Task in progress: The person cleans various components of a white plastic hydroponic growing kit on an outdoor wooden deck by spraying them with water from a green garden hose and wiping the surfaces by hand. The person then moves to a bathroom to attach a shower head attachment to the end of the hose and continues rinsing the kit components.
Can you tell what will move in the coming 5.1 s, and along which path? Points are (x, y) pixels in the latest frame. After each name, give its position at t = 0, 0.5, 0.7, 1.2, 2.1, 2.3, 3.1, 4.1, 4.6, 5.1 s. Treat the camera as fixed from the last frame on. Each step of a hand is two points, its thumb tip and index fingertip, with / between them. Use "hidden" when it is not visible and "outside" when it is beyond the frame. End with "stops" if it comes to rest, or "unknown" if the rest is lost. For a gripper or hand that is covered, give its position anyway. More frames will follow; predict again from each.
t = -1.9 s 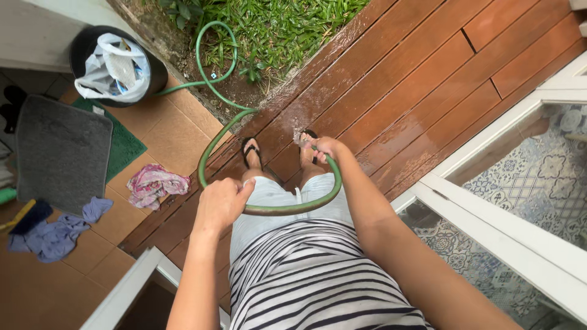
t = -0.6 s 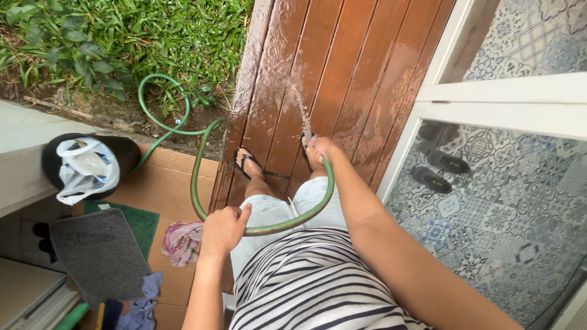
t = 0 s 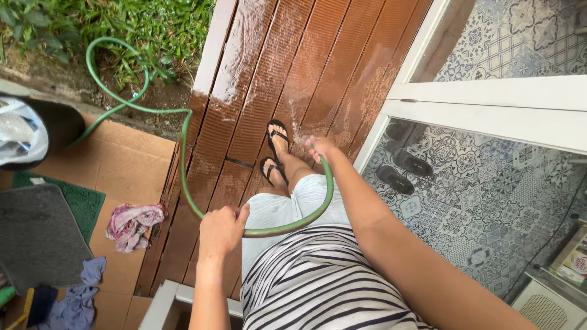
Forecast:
green garden hose: (280, 230) (290, 250) (293, 247) (297, 251) (275, 233) (275, 223) (298, 196) (314, 159) (299, 200) (284, 241)
left hand: (248, 206)/(238, 223) (261, 229)/(253, 238) (264, 231)/(254, 243) (277, 233)/(264, 244) (367, 234)/(343, 243) (370, 228)/(345, 238) (393, 193)/(365, 203) (413, 160)/(383, 169) (389, 211)/(361, 215) (362, 257)/(340, 258)
right hand: (312, 136)/(307, 142) (322, 163)/(318, 173) (334, 164)/(329, 173) (345, 162)/(338, 167) (355, 167)/(351, 170) (356, 164)/(355, 165) (378, 140)/(377, 141) (428, 101)/(423, 101) (386, 160)/(384, 161) (363, 189)/(365, 191)

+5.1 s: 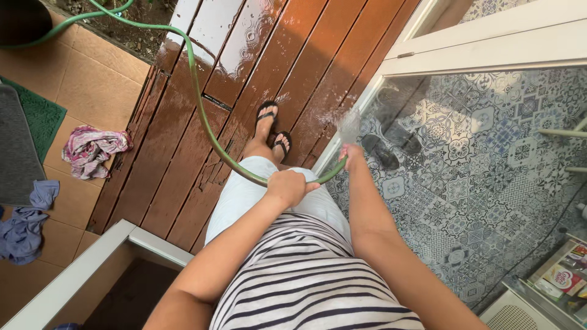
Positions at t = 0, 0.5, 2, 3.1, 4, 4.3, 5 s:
green garden hose: (243, 171) (193, 216) (143, 218) (22, 173) outside outside outside
left hand: (321, 186)/(298, 189) (258, 228)/(239, 234) (189, 229)/(180, 228) (75, 196)/(59, 203) (42, 203)/(27, 207) (21, 209)/(8, 211) (0, 233)/outside
right hand: (343, 141)/(344, 142) (278, 163)/(275, 167) (223, 149)/(218, 160) (164, 127)/(156, 135) (152, 126)/(144, 133) (144, 124)/(136, 128) (138, 150)/(131, 153)

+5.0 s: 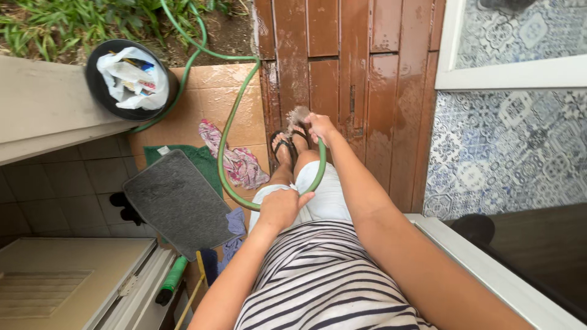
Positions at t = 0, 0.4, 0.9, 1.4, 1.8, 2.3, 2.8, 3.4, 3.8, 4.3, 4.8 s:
green garden hose: (230, 192) (241, 190) (262, 192) (308, 212) (315, 221) (313, 227) (301, 205) (307, 193) (344, 200) (381, 220) (425, 187)
left hand: (313, 196)/(293, 208) (329, 205)/(305, 216) (355, 206)/(330, 215) (386, 203)/(367, 218) (385, 214)/(370, 227) (388, 213)/(374, 227) (393, 206)/(373, 219) (403, 214)/(378, 220) (442, 210)/(416, 219) (477, 210)/(455, 226) (518, 158)/(503, 176)
right hand: (310, 117)/(306, 125) (326, 137)/(324, 142) (344, 139)/(339, 146) (343, 154)/(342, 163) (336, 166)/(339, 176) (340, 165)/(342, 172) (365, 157)/(363, 164) (382, 176)/(376, 185) (403, 160)/(402, 168) (412, 141)/(410, 150) (436, 103)/(438, 109)

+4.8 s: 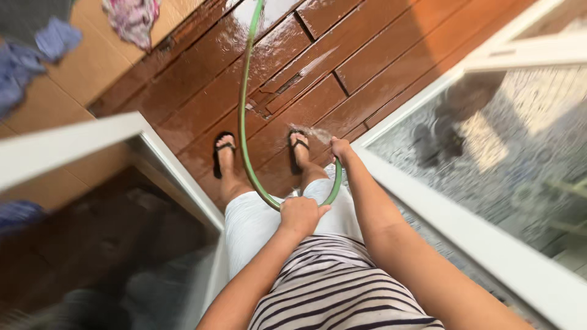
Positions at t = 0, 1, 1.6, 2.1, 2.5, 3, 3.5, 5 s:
green garden hose: (254, 181) (274, 169) (244, 173) (251, 171) (239, 182) (262, 165) (264, 140) (290, 122)
left hand: (331, 208)/(309, 215) (289, 233)/(284, 233) (264, 256)/(259, 257) (297, 239)/(287, 235) (309, 244)/(287, 240) (348, 213)/(325, 218) (305, 193)/(303, 196) (245, 187)/(255, 191)
right hand: (331, 140)/(328, 145) (279, 198)/(280, 206) (258, 210)/(256, 219) (302, 178)/(295, 182) (326, 172)/(321, 175) (327, 146)/(325, 154) (298, 128)/(301, 134) (267, 197)/(273, 189)

